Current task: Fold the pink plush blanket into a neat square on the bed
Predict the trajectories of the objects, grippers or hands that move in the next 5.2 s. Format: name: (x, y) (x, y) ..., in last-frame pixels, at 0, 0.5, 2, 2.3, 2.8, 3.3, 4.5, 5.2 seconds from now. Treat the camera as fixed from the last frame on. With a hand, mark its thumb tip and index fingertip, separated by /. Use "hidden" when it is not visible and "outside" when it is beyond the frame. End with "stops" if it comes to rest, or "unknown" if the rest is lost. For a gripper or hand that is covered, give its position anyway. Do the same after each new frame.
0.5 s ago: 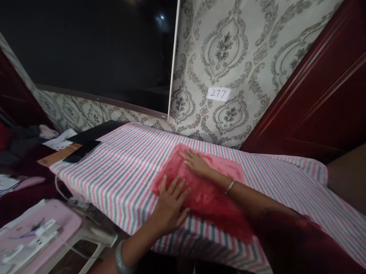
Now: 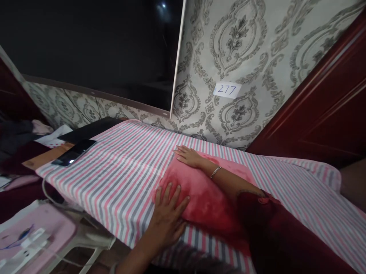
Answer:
pink plush blanket: (205, 194) (203, 192) (202, 185) (204, 186) (209, 189) (207, 191) (203, 191) (209, 190)
left hand: (183, 218)/(190, 197) (180, 217)/(189, 197) (245, 249)/(254, 229) (248, 251)/(257, 229) (213, 233)/(222, 214) (211, 234)/(222, 215) (186, 219)/(195, 199) (189, 218)/(194, 194)
right hand: (175, 159)/(172, 152) (178, 151)/(175, 146) (226, 164)/(222, 159) (227, 163)/(224, 155) (203, 179)/(196, 165) (203, 163)/(199, 154) (179, 156)/(176, 147) (212, 184)/(207, 167)

